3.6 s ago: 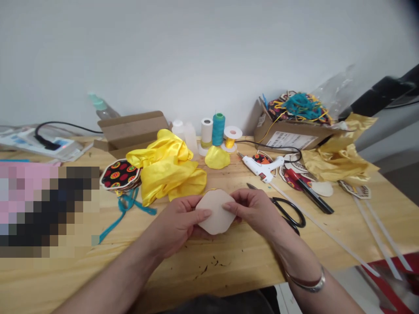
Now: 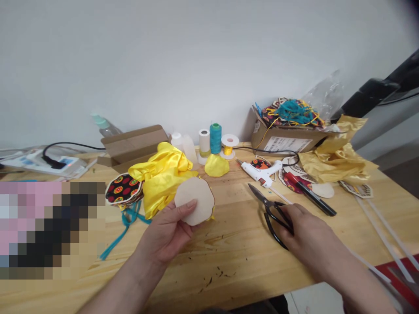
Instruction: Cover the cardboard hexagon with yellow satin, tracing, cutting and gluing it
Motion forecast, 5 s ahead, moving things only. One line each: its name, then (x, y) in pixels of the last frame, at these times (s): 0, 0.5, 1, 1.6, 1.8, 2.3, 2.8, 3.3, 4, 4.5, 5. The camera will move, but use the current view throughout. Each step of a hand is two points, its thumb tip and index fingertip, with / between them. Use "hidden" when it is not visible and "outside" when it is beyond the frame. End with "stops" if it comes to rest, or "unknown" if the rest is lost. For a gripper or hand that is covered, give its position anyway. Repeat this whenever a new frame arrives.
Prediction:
cardboard hexagon backed with yellow satin: (194, 201) (188, 196) (187, 187) (190, 191) (190, 192) (192, 192) (193, 193) (197, 196) (200, 198) stops
black scissors: (270, 208) (246, 231) (237, 235) (231, 242) (231, 241) (228, 240) (227, 239) stops
left hand: (197, 199)/(190, 177) (188, 195)/(182, 174) (187, 186)/(180, 167) (190, 190)/(182, 169) (190, 191)/(183, 170) (194, 191)/(185, 169) (195, 193)/(187, 172) (202, 195)/(198, 177) (202, 198)/(194, 177) (204, 199)/(200, 184) (201, 199)/(198, 184)
right hand: (281, 222)/(278, 216) (226, 272)/(228, 229) (229, 249)/(217, 228) (224, 256)/(215, 243) (225, 255)/(216, 241) (223, 251)/(214, 241) (221, 252)/(210, 233) (224, 252)/(212, 243) (227, 251)/(214, 245) (226, 258)/(207, 247) (227, 261)/(207, 241)

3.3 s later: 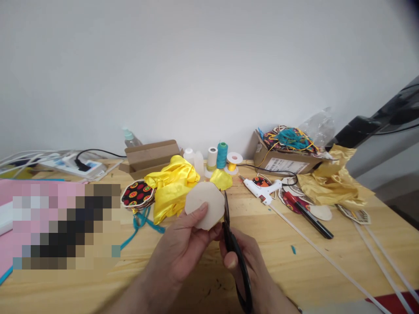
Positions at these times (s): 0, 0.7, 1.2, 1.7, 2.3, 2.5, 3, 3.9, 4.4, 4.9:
cardboard hexagon backed with yellow satin: (205, 205) (207, 207) (207, 209) (207, 210) (206, 210) (204, 208) (206, 222) (210, 233) (197, 214) (204, 217)
black scissors: (231, 243) (231, 243) (230, 243) (229, 243) (237, 240) (243, 232) (255, 239) (263, 228) (257, 227) (251, 224)
left hand: (210, 204)/(206, 189) (209, 207)/(202, 188) (210, 209)/(207, 195) (208, 208)/(206, 195) (206, 210)/(203, 196) (205, 208)/(199, 192) (211, 221)/(208, 203) (214, 235)/(210, 224) (197, 217)/(195, 199) (203, 216)/(201, 197)
right hand: (227, 255)/(215, 250) (229, 256)/(215, 254) (229, 261)/(210, 254) (228, 266)/(210, 249) (231, 249)/(226, 254) (233, 240)/(234, 246) (246, 266)/(247, 249) (229, 242)/(244, 236) (229, 235)/(236, 233) (224, 231)/(231, 227)

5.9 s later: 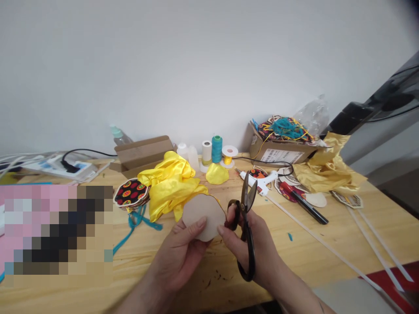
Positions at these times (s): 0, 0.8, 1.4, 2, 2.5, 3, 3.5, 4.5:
cardboard hexagon backed with yellow satin: (204, 217) (205, 221) (201, 219) (202, 221) (201, 222) (201, 222) (207, 227) (212, 234)
black scissors: (244, 222) (247, 227) (243, 239) (238, 243) (237, 242) (238, 243) (257, 233) (259, 239)
left hand: (207, 216)/(203, 194) (208, 220)/(206, 201) (206, 218)/(202, 198) (206, 220)/(203, 199) (206, 222)/(203, 204) (205, 221)/(202, 205) (212, 230)/(212, 218) (215, 238)/(217, 227)
right hand: (222, 229)/(227, 226) (223, 232)/(228, 232) (225, 255)/(234, 248) (215, 259)/(232, 254) (227, 261)/(238, 261) (216, 260)/(242, 269) (240, 252)/(253, 238) (256, 263)/(275, 255)

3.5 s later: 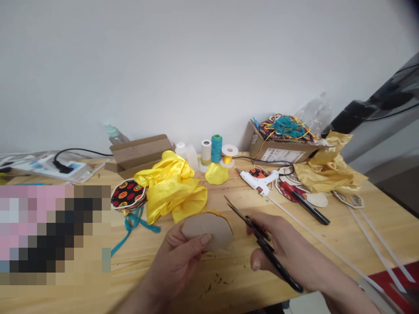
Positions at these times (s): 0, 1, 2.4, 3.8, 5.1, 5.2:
cardboard hexagon backed with yellow satin: (208, 231) (213, 238) stops
black scissors: (259, 236) (261, 242) (264, 244) (266, 245) (257, 216) (254, 217)
left hand: (212, 234)/(213, 221) (216, 242)/(218, 230) (215, 245)/(218, 233) (217, 242)/(219, 230) stops
right hand: (242, 257)/(255, 241) (258, 268)/(278, 260) (255, 280)/(285, 262) (255, 279)/(278, 263) (226, 236)/(243, 229) (226, 235)/(240, 229)

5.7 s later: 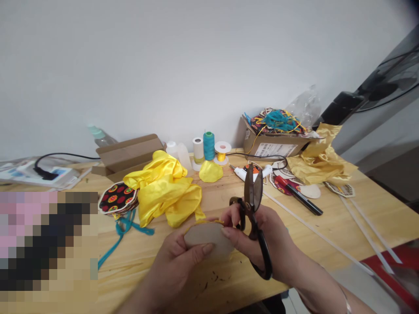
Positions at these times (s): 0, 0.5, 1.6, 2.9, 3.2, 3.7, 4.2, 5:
cardboard hexagon backed with yellow satin: (209, 239) (207, 236) (209, 238) (205, 234) (212, 239) (219, 248) (226, 262) (222, 236)
black scissors: (252, 220) (258, 216) (250, 235) (247, 216) (228, 212) stops
left hand: (214, 243)/(217, 223) (213, 239)/(216, 226) (214, 241)/(218, 225) (211, 236)/(214, 220) (216, 240)/(216, 214) (223, 250)/(216, 209) (226, 258)/(230, 212) (189, 204)/(225, 220)
right hand: (223, 231)/(235, 230) (237, 246)/(251, 227) (242, 269)/(263, 250) (254, 222)/(256, 223) (230, 229)/(227, 206) (220, 258)/(232, 255) (219, 252)/(228, 265) (224, 224)/(221, 232)

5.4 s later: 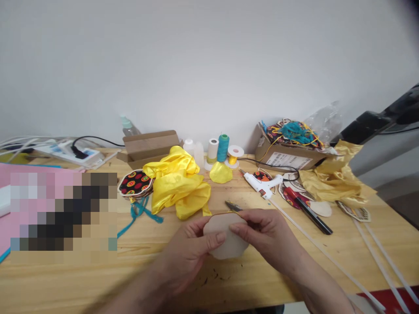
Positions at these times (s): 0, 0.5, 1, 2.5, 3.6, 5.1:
left hand: (231, 232)/(236, 219) (229, 235)/(232, 217) (226, 235)/(227, 216) (228, 230)/(233, 224) (221, 227)/(234, 225) (219, 231)/(230, 227)

